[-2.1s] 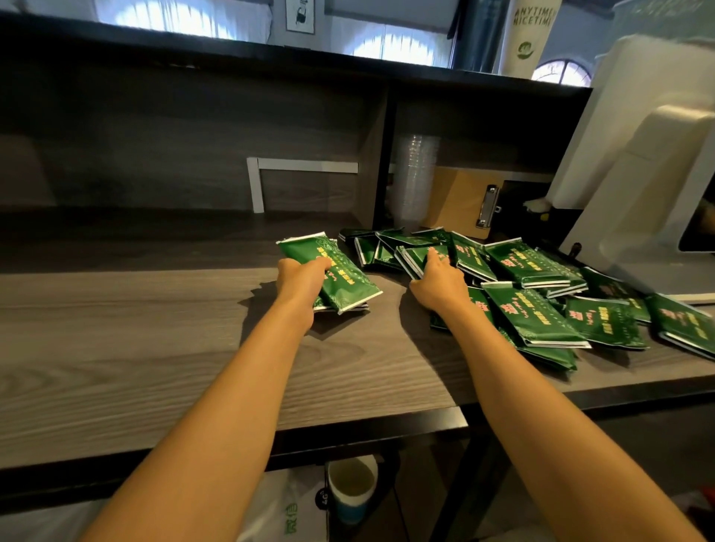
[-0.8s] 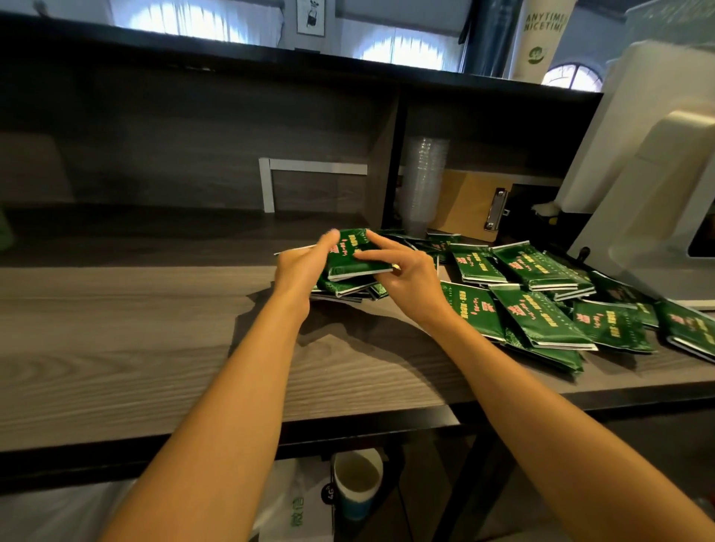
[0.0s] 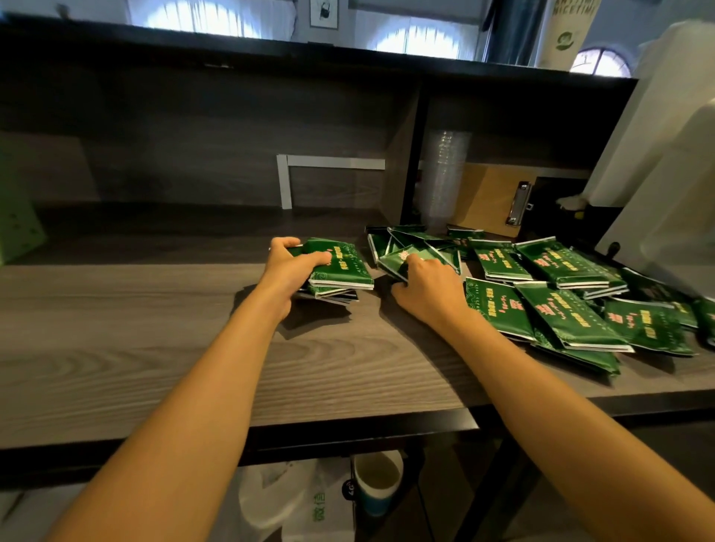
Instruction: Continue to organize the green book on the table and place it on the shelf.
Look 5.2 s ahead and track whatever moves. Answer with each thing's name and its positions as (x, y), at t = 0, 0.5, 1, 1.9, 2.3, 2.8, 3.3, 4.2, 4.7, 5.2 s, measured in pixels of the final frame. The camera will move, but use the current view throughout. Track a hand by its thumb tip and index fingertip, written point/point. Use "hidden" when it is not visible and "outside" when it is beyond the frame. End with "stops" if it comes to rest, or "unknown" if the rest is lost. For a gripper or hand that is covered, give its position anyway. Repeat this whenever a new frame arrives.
stack of green booklets: (331, 277) (333, 285) (342, 289) (384, 290) (344, 273) (311, 262) (310, 253) (352, 262) (358, 264) (358, 264)
green booklet: (336, 263) (333, 279) hidden hidden hidden hidden hidden hidden hidden hidden
green booklet: (407, 262) (360, 254) (352, 260) (390, 268) (350, 257) (306, 240) (311, 242) hidden hidden hidden
green booklet: (497, 307) (497, 307) (497, 307) (452, 295) (402, 242) (342, 250) (374, 227) (363, 267) stops
left hand: (330, 254)/(303, 239) (321, 235)/(338, 258) (344, 256)/(344, 254) (382, 263)/(382, 262) (342, 256)/(344, 254) (310, 245)/(315, 242) (300, 238)/(305, 234) (363, 266)/(351, 232) (380, 267)/(287, 186) (380, 239)/(308, 188)
right hand: (400, 279)/(413, 272) (390, 274)/(371, 252) (401, 279)/(370, 248) (453, 315)/(442, 282) (432, 258)/(409, 237) (355, 262)/(375, 225) (387, 255)/(384, 239) (374, 254)/(383, 233) (381, 281)/(362, 238) (378, 276)/(366, 232)

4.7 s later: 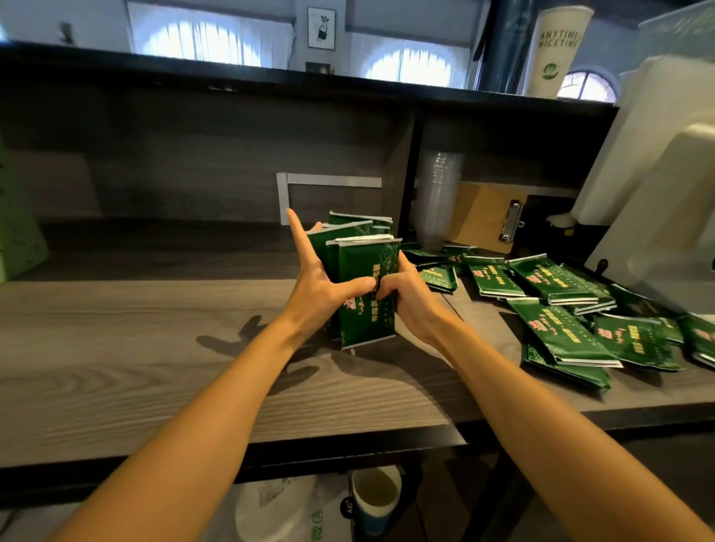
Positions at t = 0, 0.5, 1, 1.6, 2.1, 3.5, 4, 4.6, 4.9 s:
stack of green booklets: (357, 282) (358, 282) (354, 277) (332, 272) (330, 274) (315, 285) (318, 279) stops
green booklet: (368, 292) (364, 290) (356, 282) (331, 266) (330, 268) hidden hidden hidden hidden
green booklet: hidden hidden hidden (407, 259) (409, 260) (315, 264) stops
green booklet: hidden hidden hidden hidden hidden hidden (387, 265) (374, 294) (370, 293)
left hand: (379, 285)/(289, 207) (380, 260)/(310, 209) (364, 273)/(341, 253) (330, 259)/(321, 266) (329, 259)/(318, 268) (310, 259)/(308, 266) stops
right hand: (379, 298)/(361, 256) (377, 293)/(365, 250) (366, 302)/(354, 272) (386, 277)/(393, 270) (395, 281)/(401, 273) (370, 269)/(342, 258) (372, 281)/(385, 256) (382, 269)/(384, 268) (355, 293)/(393, 268)

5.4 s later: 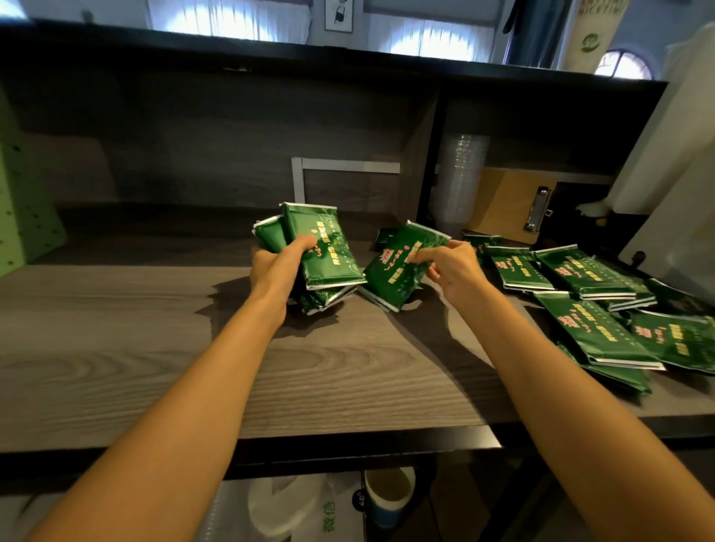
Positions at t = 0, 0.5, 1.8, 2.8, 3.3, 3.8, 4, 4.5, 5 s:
stack of green booklets: (316, 257) (333, 254) (354, 265) (355, 271) (345, 261) (347, 260) (342, 259) (338, 261) (325, 251)
green booklet: (322, 246) (340, 259) hidden hidden hidden hidden hidden hidden hidden
green booklet: (402, 265) (379, 263) (364, 270) (361, 279) (348, 262) (347, 253) (341, 251) (337, 254) (327, 251)
green booklet: hidden (445, 254) (445, 254) (445, 254) (445, 254) (443, 255) (403, 273) (409, 285) (405, 245)
left hand: (313, 237)/(299, 241) (348, 257)/(319, 217) (343, 211)/(314, 199) (352, 220)/(319, 199) (356, 247)/(343, 239) (345, 241)/(352, 249) (340, 238)/(347, 248) (337, 242)/(342, 249) (326, 235)/(304, 235)
right hand: (406, 261)/(424, 244) (375, 254)/(377, 224) (343, 291)/(352, 238) (352, 301)/(355, 240) (353, 282)/(358, 261) (401, 271)/(415, 253) (410, 266)/(415, 286) (385, 279)/(436, 257) (406, 246)/(405, 237)

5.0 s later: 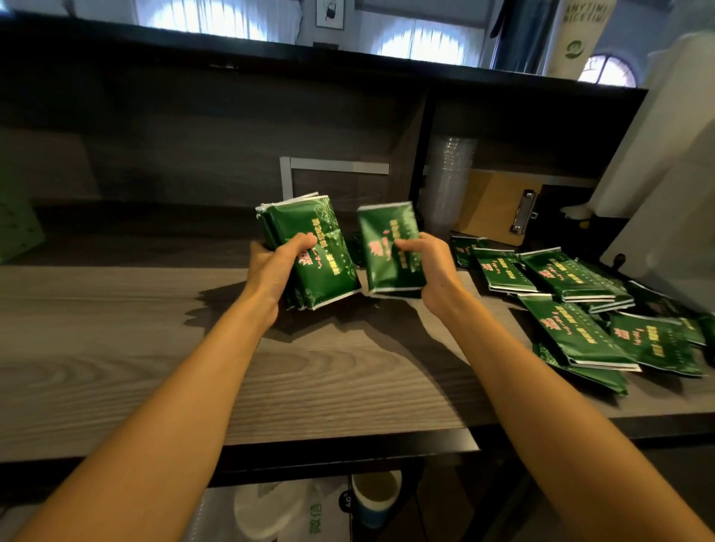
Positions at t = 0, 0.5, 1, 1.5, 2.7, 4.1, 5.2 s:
stack of green booklets: (312, 253) (326, 261) (339, 275) (337, 281) (346, 269) hidden hidden
green booklet: (314, 253) (314, 274) hidden hidden hidden hidden hidden
green booklet: (391, 248) (355, 272) (342, 280) (339, 287) (347, 266) hidden hidden
left hand: (313, 236)/(290, 236) (323, 236)/(317, 230) (346, 253)/(325, 216) (324, 210)/(328, 200) (356, 258)/(329, 243) unknown
right hand: (393, 248)/(391, 239) (346, 285)/(350, 237) (338, 302)/(335, 247) (332, 307)/(331, 248) (344, 303)/(340, 260) outside outside

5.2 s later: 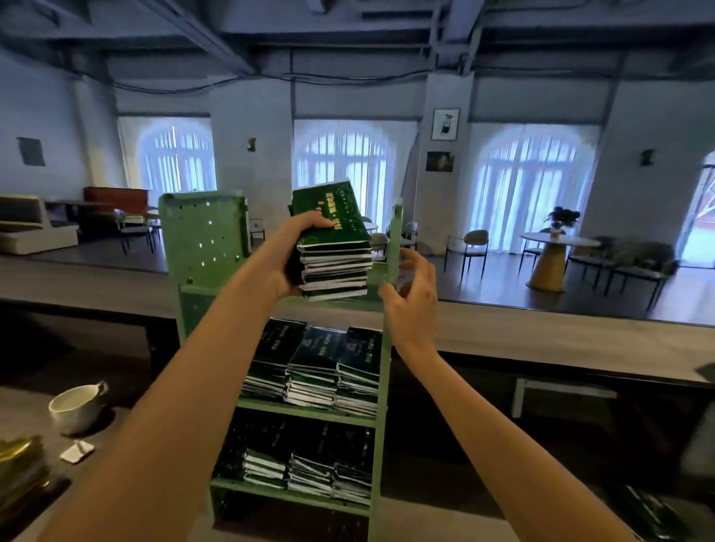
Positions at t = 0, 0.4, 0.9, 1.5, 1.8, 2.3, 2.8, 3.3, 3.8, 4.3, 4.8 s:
stack of green booklets: (332, 241) (357, 258) (360, 262) (363, 264) (363, 268) (363, 268) hidden hidden hidden hidden hidden
green booklet: hidden hidden hidden hidden hidden hidden (680, 512) (633, 510) (644, 535) outside (623, 535)
green booklet: (648, 512) (648, 512) (648, 512) (648, 512) (648, 512) (648, 512) (648, 512) (644, 509) (666, 529) outside outside
left hand: (338, 225)/(339, 239) (367, 242)/(362, 260) (355, 228)/(353, 253) (350, 207)/(349, 230) (348, 247)/(342, 241) (543, 439)/(538, 438) (680, 526)/(670, 530) (631, 518)/(606, 490) outside outside outside/(605, 530)
right hand: (379, 281)/(396, 251) (378, 285)/(395, 248) (382, 277)/(395, 248) (384, 278)/(394, 250) (412, 314)/(410, 301) (564, 459)/(559, 443) outside (664, 523)/(674, 527) outside outside outside

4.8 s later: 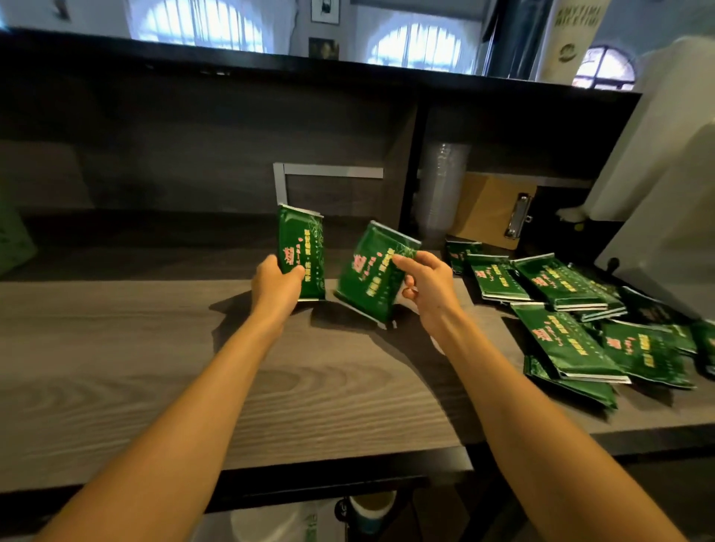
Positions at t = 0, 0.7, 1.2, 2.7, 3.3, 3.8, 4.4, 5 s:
green booklet: (302, 253) (325, 264) (362, 305) (333, 288) (362, 297) (364, 295) (340, 286) (327, 285)
green booklet: (377, 273) (354, 279) (363, 298) (333, 280) hidden hidden hidden hidden
green booklet: (569, 343) (569, 343) (569, 343) (398, 280) (369, 292) (371, 290) (345, 281) (333, 281)
green booklet: (496, 279) (496, 279) (496, 279) (496, 279) (496, 279) (489, 275) (397, 296) (396, 291)
green booklet: hidden hidden hidden (538, 291) (538, 291) (538, 291) (487, 299) (483, 297)
left hand: (297, 267)/(292, 259) (354, 282)/(339, 267) (372, 307)/(358, 292) (330, 275)/(319, 274) (374, 293)/(353, 285) (374, 291)/(354, 285) (349, 281)/(329, 275) (334, 281)/(314, 275)
right hand: (392, 260)/(397, 256) (376, 267)/(380, 265) (459, 297)/(475, 281) (413, 280)/(407, 264) (391, 285)/(389, 283) (455, 293)/(482, 276) (409, 291)/(397, 281) (401, 288)/(419, 271)

